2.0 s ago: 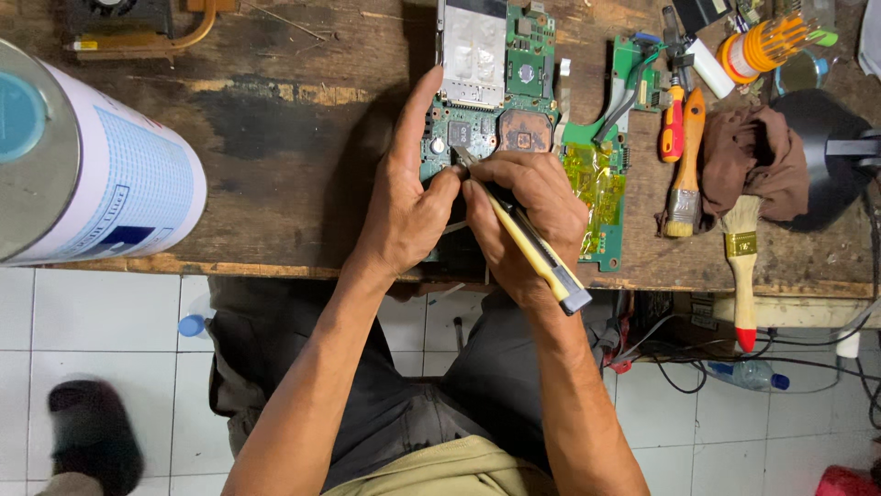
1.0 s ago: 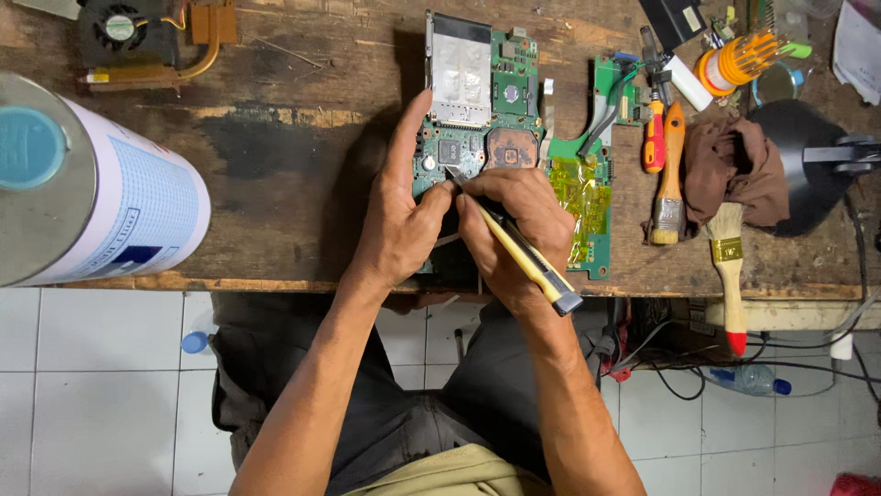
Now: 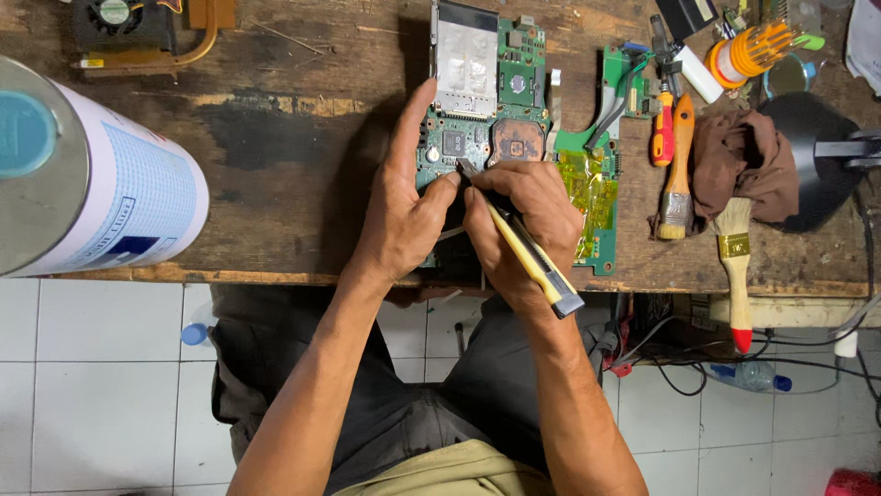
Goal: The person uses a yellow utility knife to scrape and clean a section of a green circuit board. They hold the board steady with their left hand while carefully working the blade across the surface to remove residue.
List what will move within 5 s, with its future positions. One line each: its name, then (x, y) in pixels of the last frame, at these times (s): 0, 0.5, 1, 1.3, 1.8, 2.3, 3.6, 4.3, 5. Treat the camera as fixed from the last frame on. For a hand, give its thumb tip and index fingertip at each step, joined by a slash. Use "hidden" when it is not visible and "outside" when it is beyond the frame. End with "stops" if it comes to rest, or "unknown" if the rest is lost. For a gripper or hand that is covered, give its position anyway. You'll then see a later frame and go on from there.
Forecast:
yellow utility knife: (526, 249) (525, 247) (577, 214) (571, 194) (559, 153) (591, 198) (567, 127) stops
right hand: (472, 188)/(475, 184) (471, 188)/(473, 184) (505, 177)/(515, 163) (493, 175)/(500, 167) (474, 154)/(485, 157) (516, 165)/(523, 147) (486, 156)/(495, 137) (488, 154)/(502, 135) (491, 154)/(504, 137)

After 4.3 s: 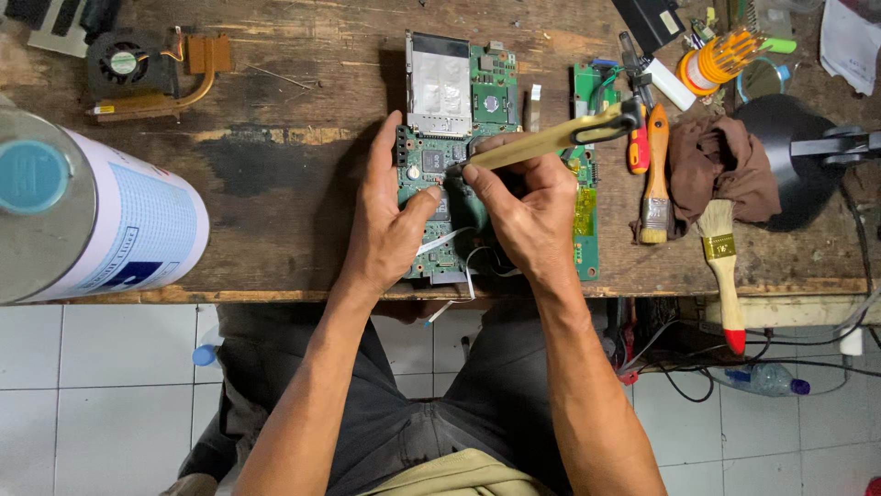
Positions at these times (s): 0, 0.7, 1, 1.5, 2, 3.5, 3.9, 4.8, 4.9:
yellow utility knife: (544, 142) (543, 142) (542, 143) (540, 143) (544, 142) (533, 144) (533, 142) (521, 136) (520, 134)

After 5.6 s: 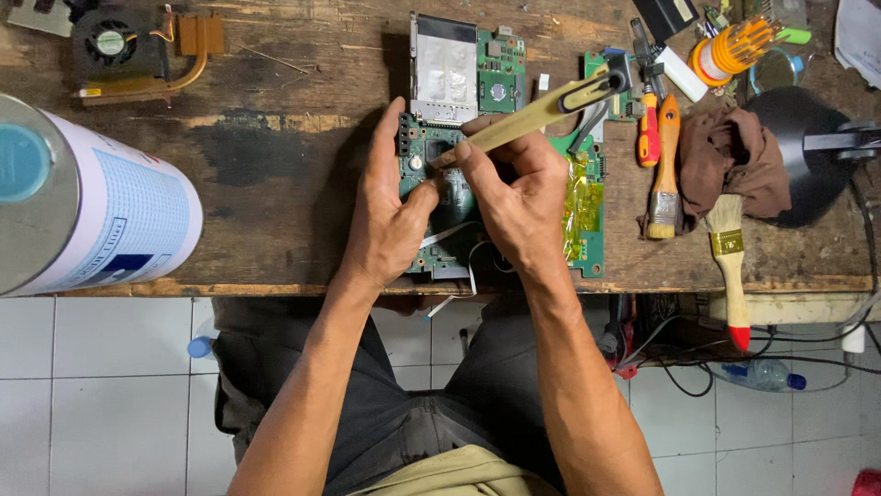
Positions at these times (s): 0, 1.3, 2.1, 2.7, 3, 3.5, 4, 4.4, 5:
yellow utility knife: (531, 118) (553, 178) (550, 168) (548, 168) (549, 169) (556, 173) stops
right hand: (464, 146)/(467, 127) (478, 164)/(489, 146) (476, 160)/(481, 156) (474, 163)/(481, 156) (475, 163)/(481, 157) (477, 160)/(486, 147) (477, 161)/(483, 159) stops

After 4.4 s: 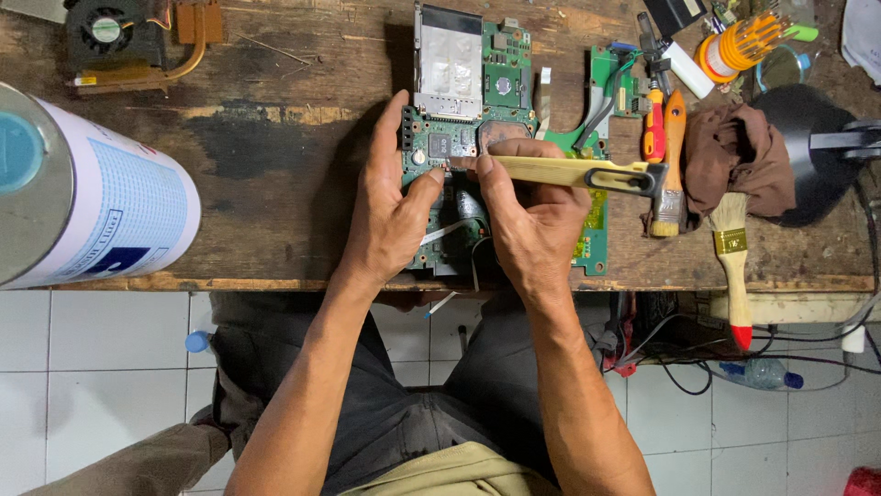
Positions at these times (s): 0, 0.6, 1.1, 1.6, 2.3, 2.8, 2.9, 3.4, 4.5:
yellow utility knife: (559, 172) (557, 172) (555, 172) (542, 211) (506, 246) (500, 248) stops
right hand: (484, 155)/(490, 155) (485, 158)/(491, 159) (487, 157)/(492, 159) (486, 170)/(491, 149) (468, 215)/(479, 186) stops

